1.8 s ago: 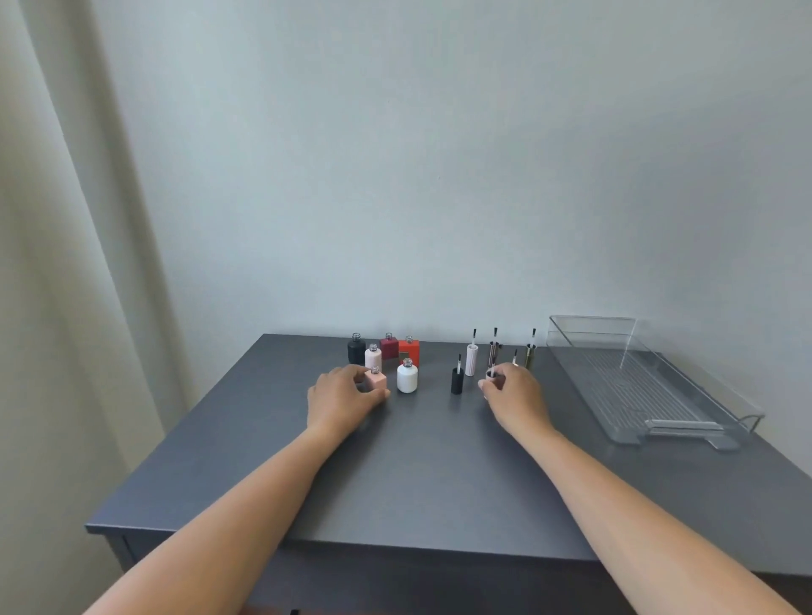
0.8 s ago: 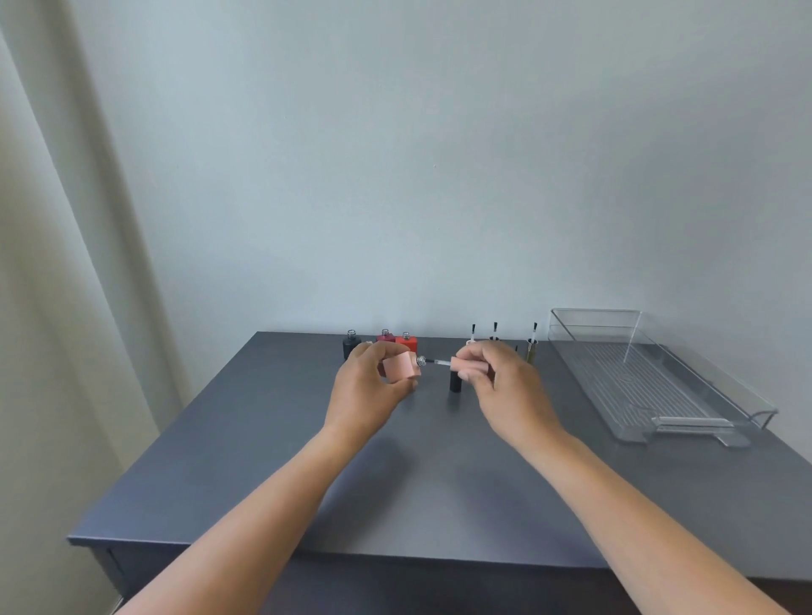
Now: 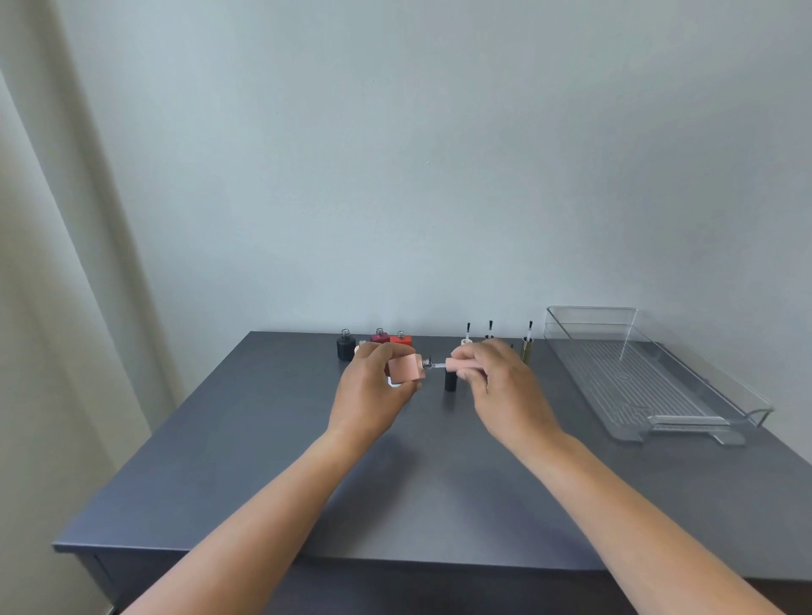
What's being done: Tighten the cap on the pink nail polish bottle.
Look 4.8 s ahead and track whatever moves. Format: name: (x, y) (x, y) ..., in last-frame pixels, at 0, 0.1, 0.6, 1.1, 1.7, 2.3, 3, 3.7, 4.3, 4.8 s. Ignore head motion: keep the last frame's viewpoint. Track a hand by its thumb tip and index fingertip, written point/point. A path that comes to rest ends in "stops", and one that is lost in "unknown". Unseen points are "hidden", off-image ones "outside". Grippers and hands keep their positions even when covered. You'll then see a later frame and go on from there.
pink square nail polish bottle: (406, 368) (406, 369) (416, 373) (415, 376) (410, 377) (412, 378) (417, 381) (427, 397) (427, 402) (439, 414)
pink brush cap: (463, 365) (461, 364) (450, 366) (449, 366) (446, 371) (447, 374) (451, 376) (457, 397) (452, 391) (444, 383)
left hand: (417, 381)/(417, 354) (418, 381)/(417, 354) (426, 386)/(426, 356) (430, 389)/(428, 359) (423, 390)/(421, 363) (424, 392)/(421, 364) (428, 395)/(424, 367) (435, 408)/(433, 378) (439, 409)/(430, 391) (449, 427)/(435, 405)
right hand: (469, 369)/(456, 360) (473, 368)/(456, 358) (459, 362)/(458, 352) (460, 367)/(451, 351) (449, 376)/(454, 354) (447, 380)/(454, 363) (456, 373)/(453, 373) (461, 393)/(460, 402) (460, 386)/(460, 388) (502, 369)/(515, 364)

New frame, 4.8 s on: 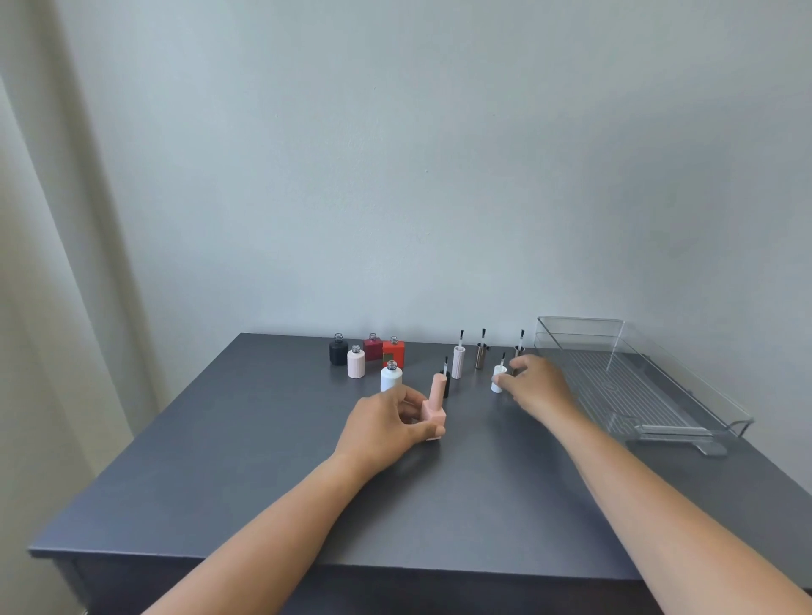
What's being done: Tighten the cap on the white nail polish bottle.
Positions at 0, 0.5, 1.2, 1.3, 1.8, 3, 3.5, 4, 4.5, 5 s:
white nail polish bottle: (391, 377) (391, 377) (392, 379) (391, 379) (394, 362) (401, 355) (414, 354) stops
white brush cap: (499, 379) (498, 378) (500, 376) (499, 375) (470, 359) (446, 346) (450, 346) (444, 349) stops
left hand: (441, 433)/(428, 411) (440, 422)/(420, 397) (396, 388)/(382, 372) (395, 388)/(383, 375) (403, 372)/(390, 356) (405, 370)/(410, 344) (415, 372)/(422, 343) stops
right hand: (494, 377)/(506, 372) (494, 373)/(498, 371) (492, 375)/(494, 372) (491, 376)/(491, 371) (466, 365)/(465, 353) (457, 351)/(437, 332) (461, 309)/(467, 365) (455, 337)/(458, 349) (445, 352)/(449, 334) (449, 325)/(458, 377)

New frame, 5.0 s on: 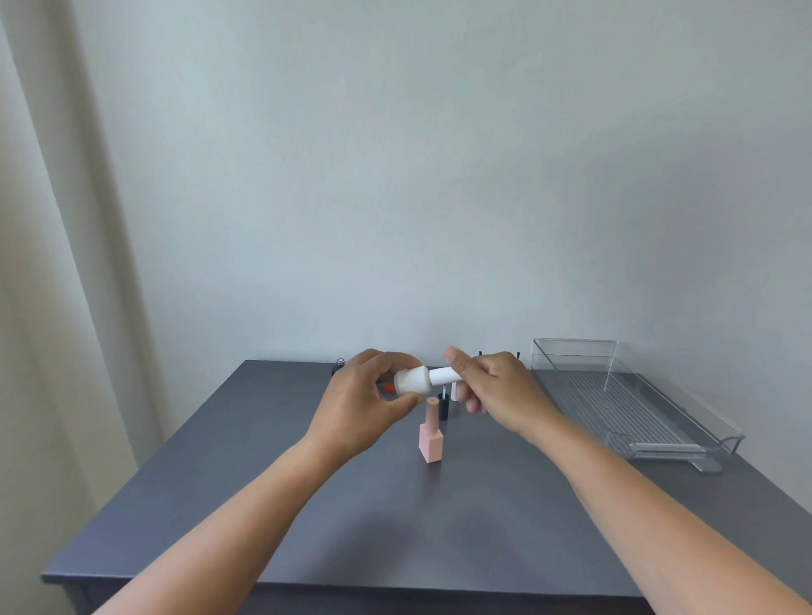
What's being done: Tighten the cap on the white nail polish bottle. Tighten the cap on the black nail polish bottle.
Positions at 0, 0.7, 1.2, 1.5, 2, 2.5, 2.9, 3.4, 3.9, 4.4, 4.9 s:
white nail polish bottle: (412, 382) (411, 385) (410, 387) (409, 388) (411, 386) (386, 420) (388, 444) stops
white brush cap: (445, 375) (444, 381) (442, 383) (443, 384) (445, 384) (385, 394) (388, 416) stops
black nail polish bottle: (342, 377) (342, 377) (342, 377) (342, 377) (342, 377) (342, 377) (342, 377) (342, 377) (342, 377) (344, 371) (340, 347)
black brush cap: (444, 407) (444, 407) (444, 407) (444, 407) (444, 407) (444, 407) (444, 407) (446, 405) (465, 405) (463, 391) (470, 373)
left hand: (415, 396)/(421, 371) (413, 400)/(418, 372) (414, 401)/(418, 373) (415, 399)/(416, 369) (410, 398)/(411, 374) (396, 426)/(386, 416) (394, 451)/(388, 441) (394, 455)/(392, 437) (332, 378)/(330, 379) (351, 376)/(341, 367) (348, 355)/(336, 344)
right hand: (447, 349)/(457, 399) (450, 356)/(459, 396) (446, 367)/(458, 394) (440, 388)/(432, 377) (441, 384)/(434, 391) (473, 384)/(470, 387) (439, 410)/(450, 391) (444, 403)/(450, 395) (462, 404)/(467, 400) (463, 396)/(466, 389) (467, 381)/(463, 374)

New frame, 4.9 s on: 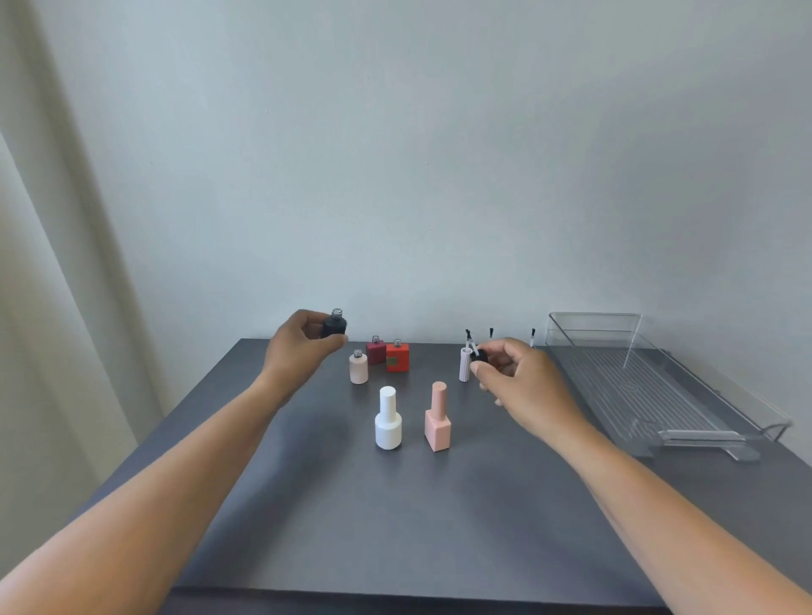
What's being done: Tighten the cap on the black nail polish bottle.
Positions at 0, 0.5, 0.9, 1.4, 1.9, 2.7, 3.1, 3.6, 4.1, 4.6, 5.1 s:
black nail polish bottle: (334, 327) (377, 352) (382, 363) (401, 365) (405, 372) (414, 373) (410, 372) (417, 373) (418, 380) (412, 375) (362, 368)
black brush cap: (480, 360) (461, 352) (452, 360) (441, 364) (447, 369) (453, 370) (452, 366) (454, 367) (456, 377) (454, 372) (370, 341)
left hand: (345, 335)/(332, 323) (390, 368)/(386, 334) (396, 379)/(396, 345) (414, 382)/(417, 346) (417, 390)/(420, 353) (427, 391)/(429, 356) (426, 389)/(425, 356) (434, 389)/(431, 356) (426, 395)/(432, 358) (416, 384)/(418, 352) (372, 378)/(367, 359)
right hand: (475, 364)/(471, 357) (460, 353)/(450, 338) (455, 355)/(438, 340) (448, 334)/(455, 375) (452, 366)/(451, 360) (459, 344)/(473, 379) (454, 377)/(452, 341) (466, 344)/(472, 369) (457, 379)/(448, 374) (444, 374)/(436, 379) (476, 351)/(467, 355)

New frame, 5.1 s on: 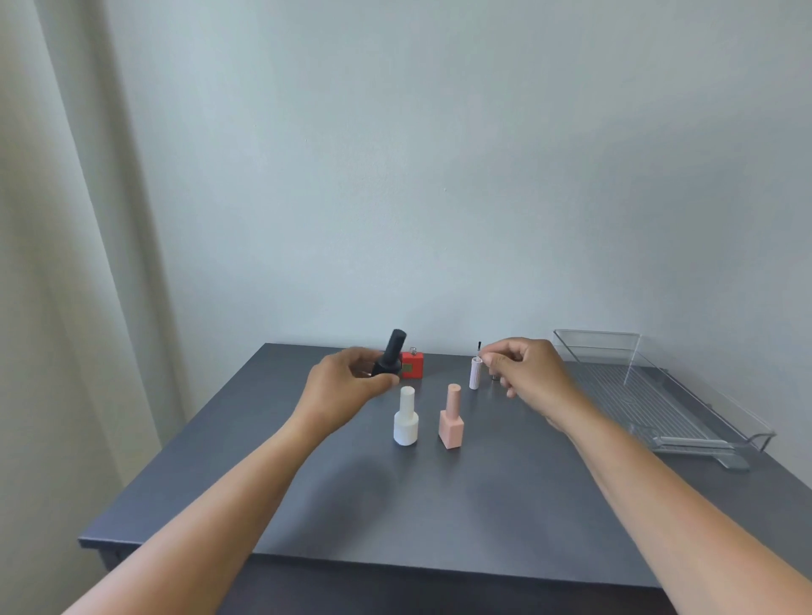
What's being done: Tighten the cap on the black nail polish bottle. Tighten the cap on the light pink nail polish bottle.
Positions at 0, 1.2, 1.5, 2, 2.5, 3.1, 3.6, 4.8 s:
black nail polish bottle: (387, 368) (416, 402) stops
black brush cap: (395, 344) (411, 379) stops
light pink nail polish bottle: hidden (376, 369) (376, 369) (375, 369) (394, 344) (408, 348) (420, 350) (423, 358)
long light pink brush cap: (475, 373) (472, 364) (479, 360) (492, 352) (482, 343) (487, 346) (471, 344) (469, 350)
left hand: (395, 377)/(390, 361) (392, 409)/(394, 393) (383, 374)/(362, 356) (383, 373)/(371, 372) (409, 349)/(401, 337) (419, 362)/(420, 340) (430, 366)/(435, 341) (434, 376)/(435, 348)
right hand: (488, 357)/(480, 360) (472, 361)/(472, 365) (478, 354)/(480, 362) (489, 350)/(488, 344) (476, 347)/(473, 339) (486, 352)/(476, 342) (481, 348)/(465, 331) (474, 355)/(471, 343)

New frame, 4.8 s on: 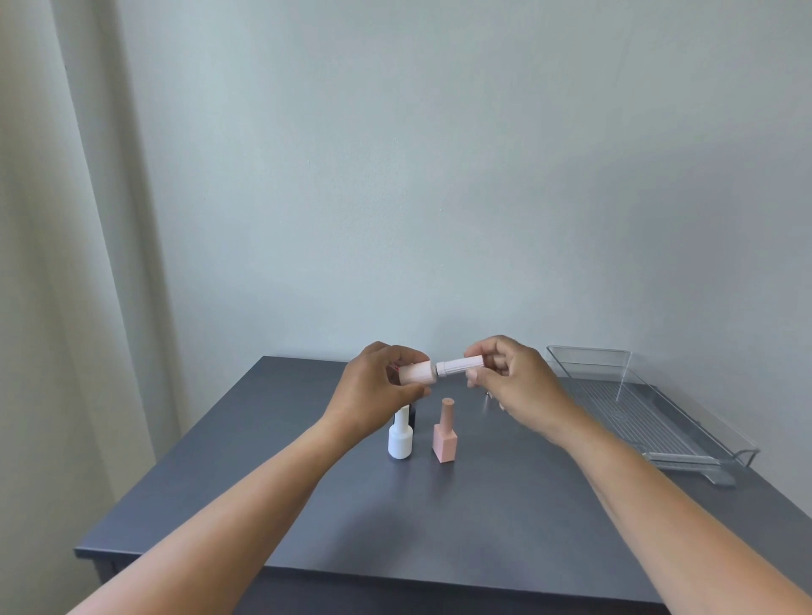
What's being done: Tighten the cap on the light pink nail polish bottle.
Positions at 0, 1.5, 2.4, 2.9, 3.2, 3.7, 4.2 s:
light pink nail polish bottle: (417, 373) (421, 379) (425, 378) (413, 371) (386, 373) (374, 420) (376, 426)
long light pink brush cap: (461, 365) (463, 376) (464, 379) (455, 372) (405, 350) (374, 388) (377, 395)
left hand: (428, 390)/(430, 363) (429, 397)/(435, 372) (427, 389)/(434, 366) (417, 383)/(420, 358) (395, 383)/(391, 368) (381, 421)/(376, 415) (382, 435)/(378, 420)
right hand: (467, 370)/(464, 359) (467, 379)/(473, 377) (467, 381)/(464, 384) (451, 372)/(445, 377) (467, 355)/(458, 350) (505, 380)/(502, 380) (488, 380)/(500, 363)

